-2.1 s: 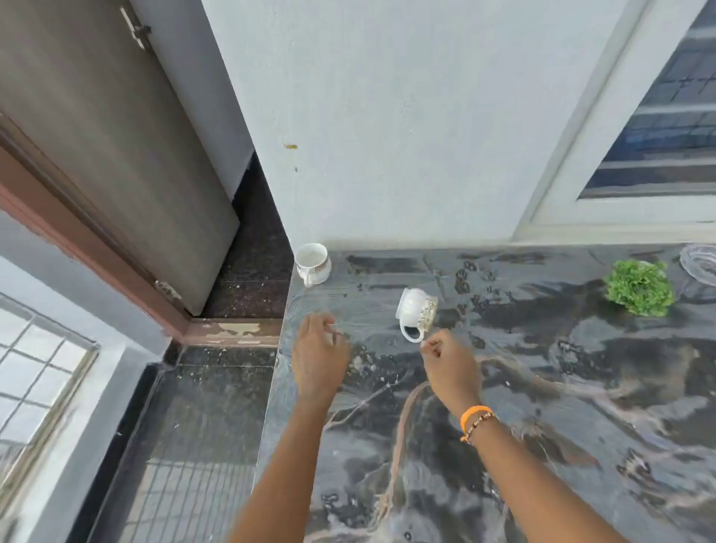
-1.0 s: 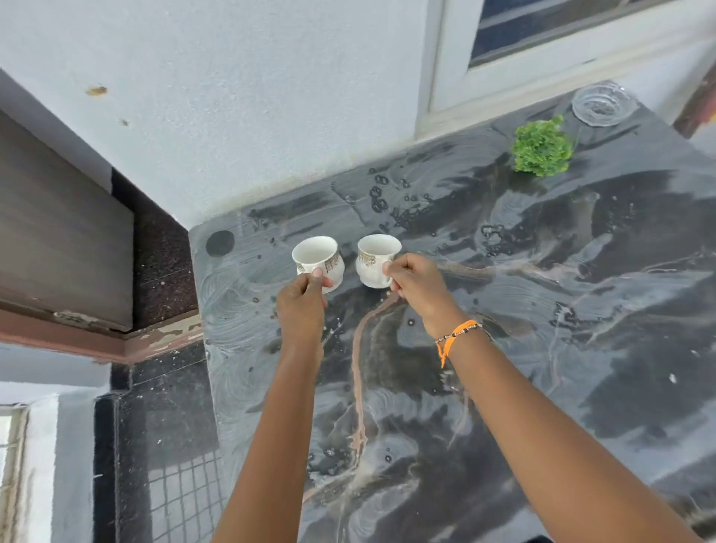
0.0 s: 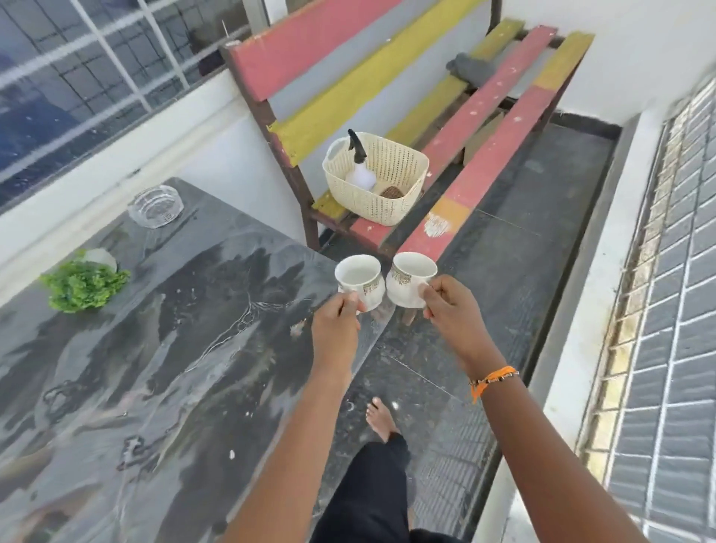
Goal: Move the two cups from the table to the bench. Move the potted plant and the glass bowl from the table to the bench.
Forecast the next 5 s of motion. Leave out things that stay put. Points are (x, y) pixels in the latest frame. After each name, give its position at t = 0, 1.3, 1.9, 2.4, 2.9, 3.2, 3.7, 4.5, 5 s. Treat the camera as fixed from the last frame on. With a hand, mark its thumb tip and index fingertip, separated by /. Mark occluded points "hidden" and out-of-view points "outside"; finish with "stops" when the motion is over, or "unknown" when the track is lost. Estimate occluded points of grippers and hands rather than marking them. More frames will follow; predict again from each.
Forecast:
white cup with gold pattern: (360, 281) (424, 218) (424, 228) stops
white cup with gold pattern: (411, 279) (441, 213) stops
small green potted plant: (86, 281) (86, 281) (86, 281) (86, 281) (86, 281) (86, 281) (86, 281) (71, 275) (54, 264)
left hand: (352, 293)/(365, 312) (425, 235)/(434, 237) (430, 242)/(429, 243) (425, 236)/(427, 227) (349, 290)/(349, 277) (291, 378)/(291, 366) (205, 379)/(207, 370) (98, 259)/(105, 280) (86, 251)/(89, 269)
right hand: (422, 285)/(426, 301) (448, 220)/(451, 225) (453, 232)/(450, 228) (435, 213)/(435, 213) (357, 256)/(360, 258) (310, 319)/(313, 322) (200, 332)/(200, 338) (162, 230)/(148, 220) (159, 217)/(154, 210)

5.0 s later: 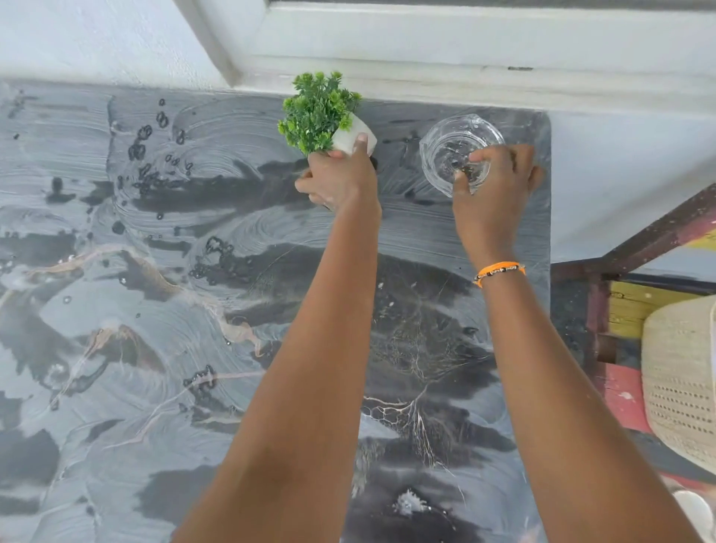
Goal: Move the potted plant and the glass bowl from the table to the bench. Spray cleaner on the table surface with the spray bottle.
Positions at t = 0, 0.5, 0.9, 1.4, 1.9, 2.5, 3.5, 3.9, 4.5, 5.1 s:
small green potted plant: (327, 118) (376, 109) (403, 130) (430, 247) outside outside outside outside outside outside
clear glass bowl: (462, 154) (461, 156) (458, 172) (503, 276) outside outside outside outside outside outside
left hand: (363, 135)/(345, 157) (378, 152)/(353, 136) (400, 194)/(367, 140) (448, 301)/(429, 261) outside outside outside outside outside outside
right hand: (465, 175)/(473, 158) (471, 176)/(496, 155) (474, 186)/(495, 168) (536, 299)/(540, 295) outside outside outside outside outside outside

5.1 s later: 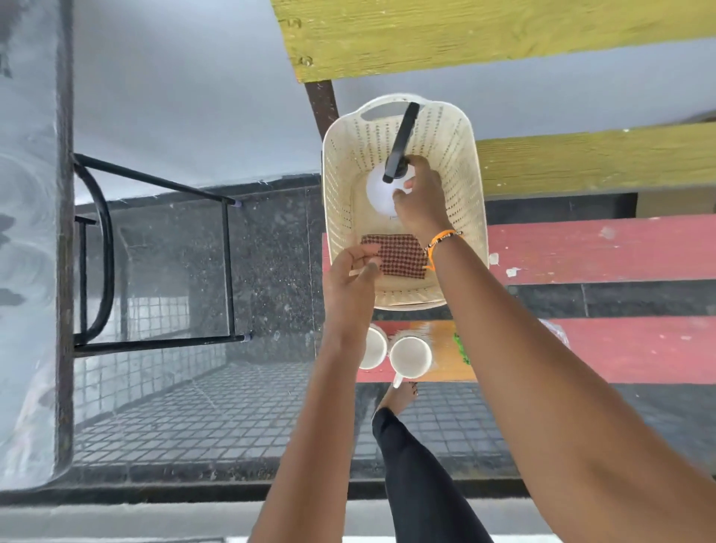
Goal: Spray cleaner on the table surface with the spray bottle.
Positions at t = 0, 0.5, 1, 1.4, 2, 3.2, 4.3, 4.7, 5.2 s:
white spray bottle with black nozzle: (388, 186) (385, 204) (232, 309) outside outside outside outside outside outside
left hand: (374, 261)/(382, 248) (347, 266)/(354, 252) (86, 379)/(66, 373) outside outside outside outside outside outside
right hand: (401, 190)/(405, 158) (392, 211)/(392, 190) (166, 296)/(174, 269) outside outside outside outside outside outside

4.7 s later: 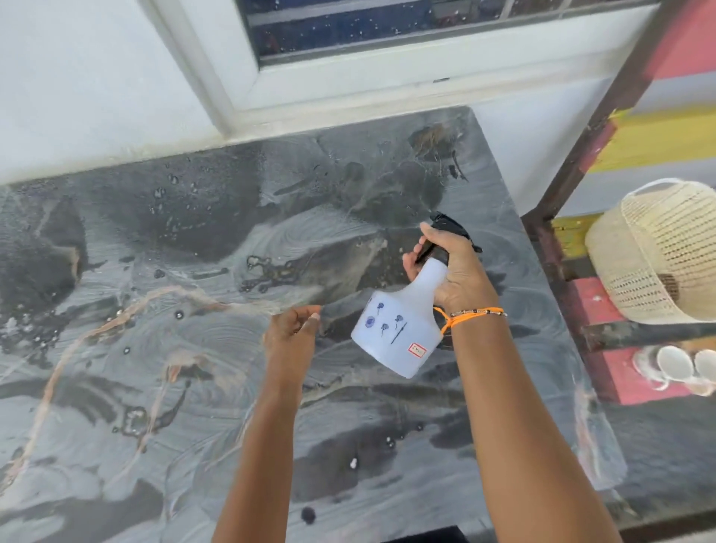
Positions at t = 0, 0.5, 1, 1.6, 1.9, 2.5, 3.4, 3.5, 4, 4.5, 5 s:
white spray bottle with black nozzle: (403, 320) (288, 457) outside outside outside outside (701, 495) outside outside (641, 237) (640, 237)
left hand: (312, 313)/(322, 308) (163, 412)/(164, 398) outside (194, 540)/(165, 476) (214, 541)/(181, 473) (410, 521)/(396, 444) (656, 426)/(655, 402) (707, 397)/(704, 375) outside (690, 263)/(680, 249) (690, 254)/(682, 246)
right hand: (416, 224)/(420, 240) (227, 363)/(233, 371) outside (174, 488)/(169, 505) (235, 466)/(234, 479) (450, 473)/(454, 501) outside outside outside (680, 232)/(670, 222) (670, 289)/(650, 271)

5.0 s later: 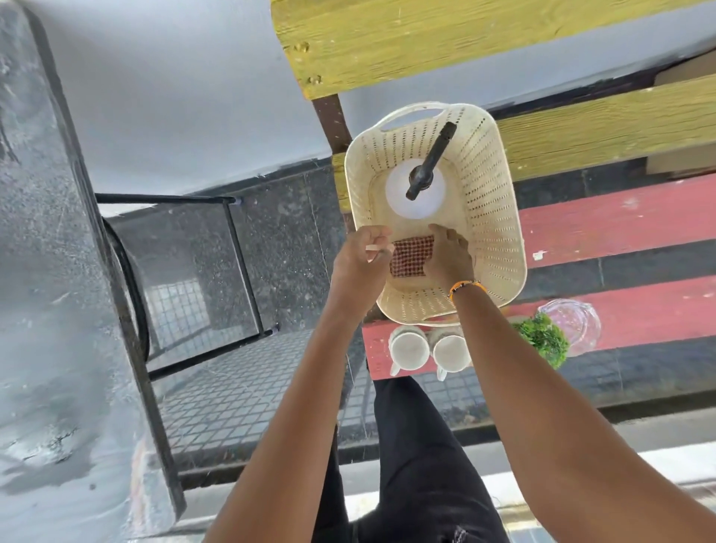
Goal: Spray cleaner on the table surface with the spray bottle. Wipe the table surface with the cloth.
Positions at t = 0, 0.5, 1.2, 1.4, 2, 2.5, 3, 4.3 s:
red checkered cloth: (413, 255) (382, 266) outside outside outside outside outside outside
left hand: (388, 244)/(393, 227) (350, 280)/(358, 263) outside/(8, 461) outside outside outside outside outside
right hand: (437, 261)/(435, 230) (396, 253)/(408, 248) outside outside outside outside outside outside

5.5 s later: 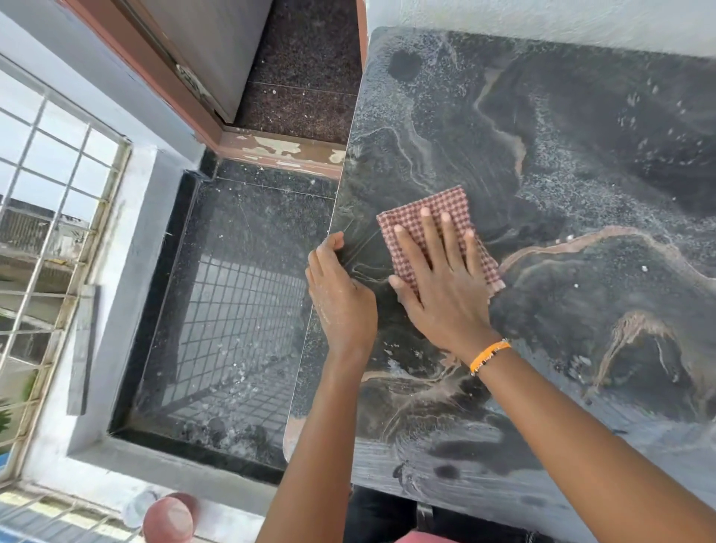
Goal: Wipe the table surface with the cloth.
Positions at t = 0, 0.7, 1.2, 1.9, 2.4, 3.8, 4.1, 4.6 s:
red checkered cloth: (439, 246) (507, 159) (402, 65) (639, 106) (503, 154) (593, 268) (546, 265) outside
left hand: (337, 288)/(338, 239) (383, 245)/(356, 204) (420, 237)/(383, 183) (474, 261)/(438, 185) (453, 271)/(396, 204) (495, 340)/(453, 251) (514, 348)/(458, 267) (667, 347)/(630, 257)
right hand: (396, 273)/(406, 227) (458, 167)/(483, 128) (359, 81)/(365, 35) (591, 101)/(623, 57) (458, 159)/(477, 111) (543, 262)/(573, 216) (504, 296)/(501, 243) outside

